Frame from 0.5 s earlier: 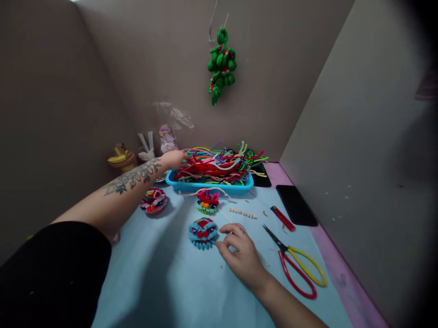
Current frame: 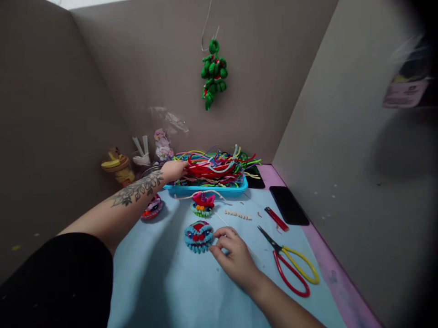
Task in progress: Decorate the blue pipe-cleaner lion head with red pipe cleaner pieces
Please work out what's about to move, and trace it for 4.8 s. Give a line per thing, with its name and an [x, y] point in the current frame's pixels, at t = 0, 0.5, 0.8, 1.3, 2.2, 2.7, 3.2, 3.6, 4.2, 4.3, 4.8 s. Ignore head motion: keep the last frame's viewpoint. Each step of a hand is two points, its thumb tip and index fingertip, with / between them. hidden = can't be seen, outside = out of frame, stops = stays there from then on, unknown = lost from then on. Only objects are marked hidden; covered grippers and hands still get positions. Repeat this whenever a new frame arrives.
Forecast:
long red pipe cleaner: hidden hidden hidden hidden hidden hidden [213, 162] [215, 133] [197, 259] [193, 293] [193, 296]
right hand: [214, 246]/[217, 255] [212, 251]/[216, 260] [210, 251]/[214, 259] [210, 253]/[213, 258] [211, 252]/[214, 258] [228, 186]/[223, 187] [214, 163]/[212, 164] [217, 134]/[212, 133] [205, 217]/[198, 216] [202, 233]/[196, 226] [286, 263]/[283, 257]

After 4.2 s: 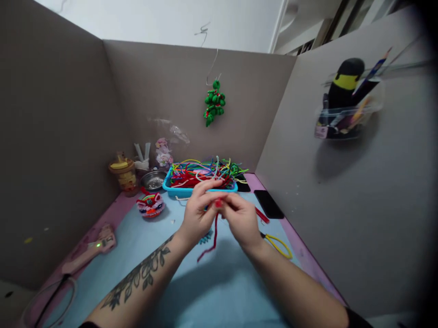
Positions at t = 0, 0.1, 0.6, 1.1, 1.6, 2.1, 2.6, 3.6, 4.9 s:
long red pipe cleaner: [216, 223] [214, 247] [202, 270] [170, 265] [154, 240] [202, 268] [207, 276] [226, 234] [185, 206]
scissors with red and yellow handles: [272, 242] [272, 242] [267, 241] [270, 245] [259, 233] [232, 254] [226, 254] [243, 219] [249, 221]
left hand: [222, 200]/[226, 192] [219, 201]/[224, 203] [204, 220]/[203, 220] [202, 223]/[201, 231] [199, 222]/[198, 227] [201, 226]/[203, 231] [208, 234]/[209, 240] [223, 211]/[216, 217] [180, 200]/[178, 204]
right hand: [219, 197]/[213, 198] [216, 209]/[210, 207] [269, 246]/[267, 242] [269, 248]/[276, 248] [258, 236]/[254, 236] [229, 270]/[231, 253] [219, 264]/[225, 258] [236, 218]/[243, 222] [220, 223]/[216, 222]

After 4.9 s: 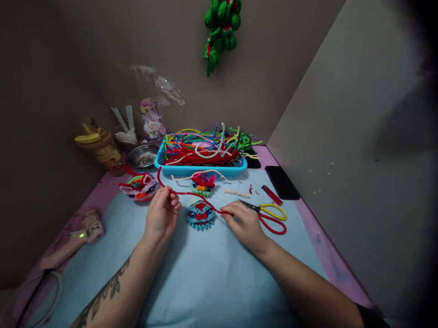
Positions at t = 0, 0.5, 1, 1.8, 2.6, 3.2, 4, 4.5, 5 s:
long red pipe cleaner: [179, 193] [216, 199] [200, 195] [200, 194] [208, 202] [232, 193] [229, 191] [223, 188] [219, 223]
left hand: [171, 187]/[170, 191] [213, 214]/[211, 210] [210, 212]/[205, 203] [209, 211]/[211, 209] [219, 228]/[219, 237] [223, 237]/[221, 247] [216, 224]/[217, 226] [213, 226]/[218, 219] [210, 222]/[219, 219]
right hand: [225, 214]/[219, 212] [225, 226]/[217, 220] [220, 229]/[214, 223] [223, 225]/[218, 224] [222, 220]/[218, 222] [220, 232]/[222, 230] [223, 217]/[228, 219] [222, 213]/[230, 220] [225, 220]/[224, 225]

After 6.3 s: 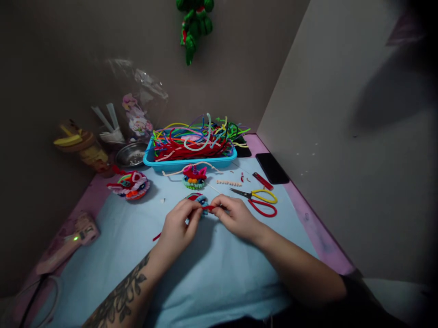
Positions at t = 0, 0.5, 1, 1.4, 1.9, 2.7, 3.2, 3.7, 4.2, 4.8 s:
right hand: [213, 209]/[211, 212] [216, 207]/[214, 211] [215, 200]/[211, 203] [212, 209]/[216, 214] [216, 210]/[214, 215] [213, 209]/[211, 212] [211, 208]/[211, 212] [211, 211]/[206, 211] [211, 208]/[209, 210] [208, 213]/[210, 218]

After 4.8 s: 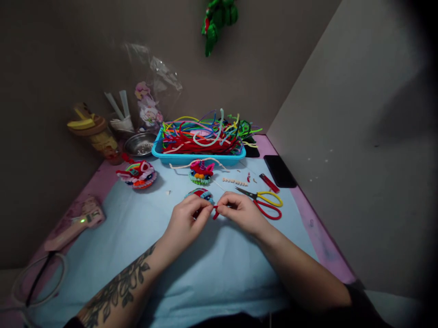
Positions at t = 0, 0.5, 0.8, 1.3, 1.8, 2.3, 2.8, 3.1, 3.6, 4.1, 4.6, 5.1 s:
left hand: [210, 208]/[212, 212] [213, 209]/[217, 207] [214, 211]/[217, 209] [213, 209]/[213, 215] [211, 210]/[208, 219] [207, 211]/[208, 212] [207, 210]/[212, 205] [209, 210]/[211, 212] [214, 210]/[216, 211] [218, 211]/[221, 210] [215, 213]/[215, 221] [215, 212]/[216, 210]
right hand: [215, 208]/[217, 213] [222, 197]/[223, 203] [224, 196]/[226, 202] [221, 199]/[224, 205] [222, 205]/[224, 212] [216, 211]/[209, 204] [216, 206]/[213, 208] [217, 206]/[215, 208] [218, 206]/[218, 207] [220, 203]/[219, 207] [220, 204]/[217, 203] [222, 199]/[224, 205]

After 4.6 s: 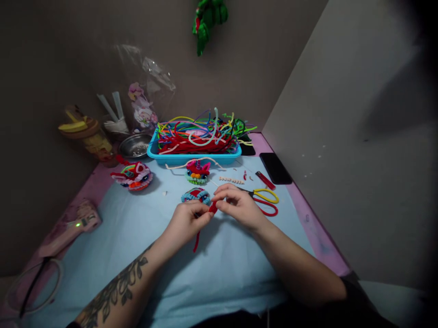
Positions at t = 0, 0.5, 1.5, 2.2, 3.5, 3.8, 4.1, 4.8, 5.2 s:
left hand: [212, 212]/[212, 220] [211, 211]/[213, 209] [213, 215]/[206, 220] [208, 213]/[204, 219] [207, 210]/[208, 212] [208, 206]/[206, 210] [211, 204]/[209, 207] [208, 212]/[209, 217] [213, 211]/[213, 216]
right hand: [216, 203]/[214, 202] [218, 198]/[220, 204] [218, 208]/[216, 206] [217, 207]/[213, 203] [215, 202]/[217, 208] [215, 200]/[217, 207] [215, 199]/[217, 206] [212, 210]/[211, 214] [214, 200]/[217, 208]

